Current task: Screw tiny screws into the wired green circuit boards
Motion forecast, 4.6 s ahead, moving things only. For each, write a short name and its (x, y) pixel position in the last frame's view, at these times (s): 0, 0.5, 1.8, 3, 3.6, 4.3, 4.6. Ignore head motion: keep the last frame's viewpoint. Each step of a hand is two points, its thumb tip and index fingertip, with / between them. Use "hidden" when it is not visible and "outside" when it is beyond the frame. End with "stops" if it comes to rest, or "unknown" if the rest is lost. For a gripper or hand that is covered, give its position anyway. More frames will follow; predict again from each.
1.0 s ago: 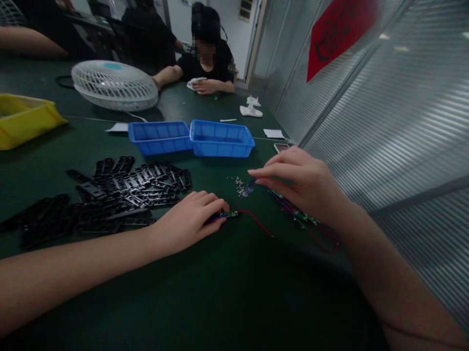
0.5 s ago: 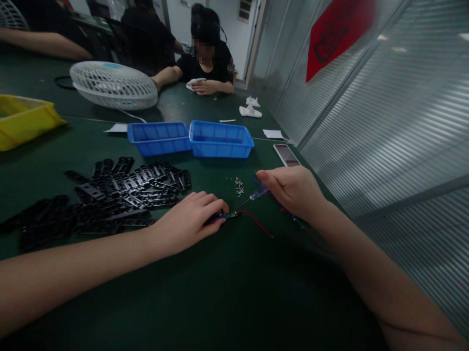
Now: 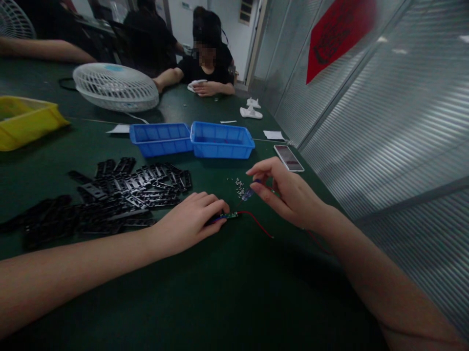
small screwdriver with purple handle: (251, 190) (250, 190) (249, 190) (250, 191) (247, 196) stops
right hand: (256, 190)/(247, 174) (263, 186)/(256, 182) (265, 188)/(251, 180) (252, 191)/(250, 181) (260, 194)/(249, 185) (253, 194)/(241, 183) (245, 205)/(241, 194)

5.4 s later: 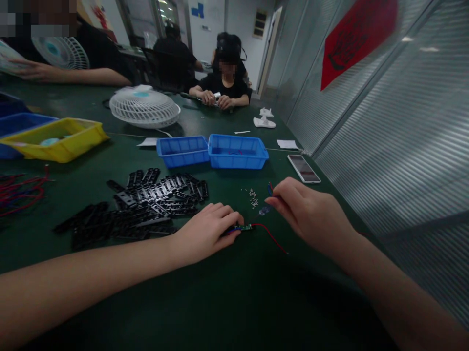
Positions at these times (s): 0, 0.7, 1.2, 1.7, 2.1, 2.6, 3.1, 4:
right hand: (269, 201)/(277, 200) (270, 216)/(262, 203) (274, 200)/(254, 188) (275, 196)/(267, 187) (274, 202)/(277, 200) (275, 206)/(264, 199) (276, 204)/(265, 189) (274, 206)/(262, 199)

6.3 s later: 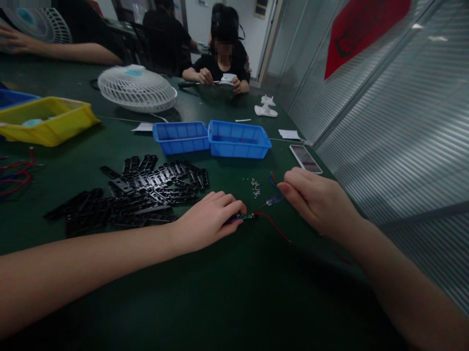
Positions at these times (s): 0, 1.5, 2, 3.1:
small screwdriver with purple handle: (273, 200) (270, 207) (272, 210) (278, 199)
right hand: (281, 189)/(289, 197) (275, 202)/(270, 193) (270, 198)/(285, 208) (279, 189)/(275, 183)

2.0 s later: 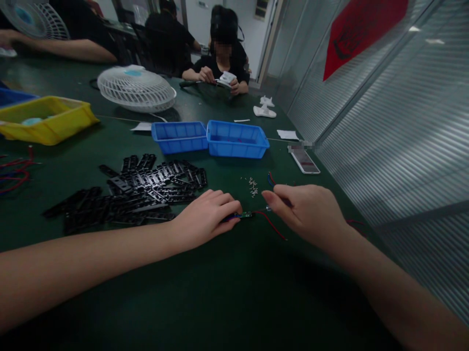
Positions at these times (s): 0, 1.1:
small screwdriver with purple handle: (267, 209) (274, 197)
right hand: (266, 196)/(281, 206) (275, 188)/(271, 182)

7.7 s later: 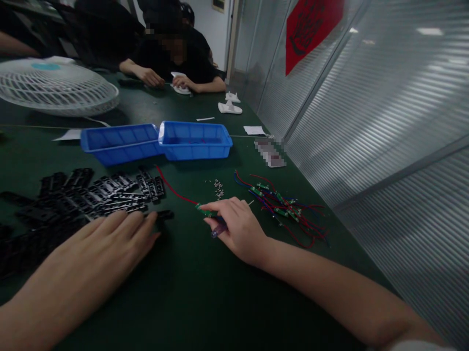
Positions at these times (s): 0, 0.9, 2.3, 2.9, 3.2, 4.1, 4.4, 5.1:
small screwdriver with purple handle: (221, 228) (226, 239) (222, 239) (221, 245) (219, 247) (217, 251) (220, 255) (222, 241)
green circuit board with red and blue wires: (206, 211) (199, 222) (199, 231) (199, 240) (199, 237) (194, 243) (200, 241) (208, 231)
black plastic holder strip: (162, 214) (192, 227) (193, 235) (190, 240) (191, 238) (186, 246) (192, 243) (206, 232)
left hand: (156, 238)/(166, 222) (170, 229)/(190, 216) (188, 238)/(191, 230) (193, 243)/(188, 242) (194, 241)/(188, 243) (191, 249)/(186, 249) (196, 247)/(194, 244) (207, 185)/(205, 180)
right hand: (210, 223)/(204, 209) (211, 230)/(203, 222) (207, 237)/(201, 222) (204, 247)/(202, 234) (205, 244)/(199, 234) (204, 248)/(202, 239) (208, 247)/(207, 240) (213, 237)/(209, 228)

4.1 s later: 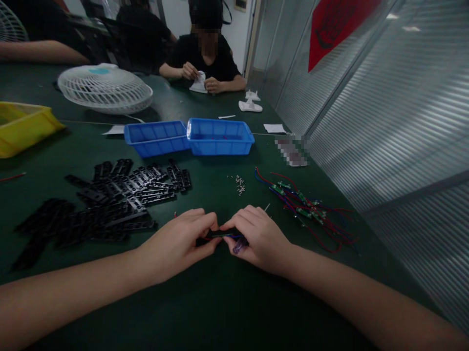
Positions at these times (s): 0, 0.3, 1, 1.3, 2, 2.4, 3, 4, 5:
small screwdriver with purple handle: (241, 244) (244, 248) (246, 235) (246, 237) (246, 231) (246, 233) (250, 228) stops
green circuit board with red and blue wires: (219, 234) (225, 233) (233, 224) (232, 225) (228, 221) stops
black plastic holder strip: (212, 236) (217, 233) (231, 224) (230, 226) (227, 223) (225, 224) (225, 225) hidden hidden
left hand: (217, 240)/(212, 239) (221, 238)/(219, 235) (229, 180)/(227, 175) (231, 179)/(231, 178) (238, 182)/(239, 184) (229, 205)/(227, 202) (221, 219)/(222, 218) (218, 227)/(222, 227) (218, 231)/(223, 227)
right hand: (229, 240)/(226, 230) (233, 239)/(232, 232) (238, 229)/(234, 220) (238, 229)/(234, 221) (234, 228)/(230, 217) (236, 229)/(236, 226) (233, 228)/(231, 221) stops

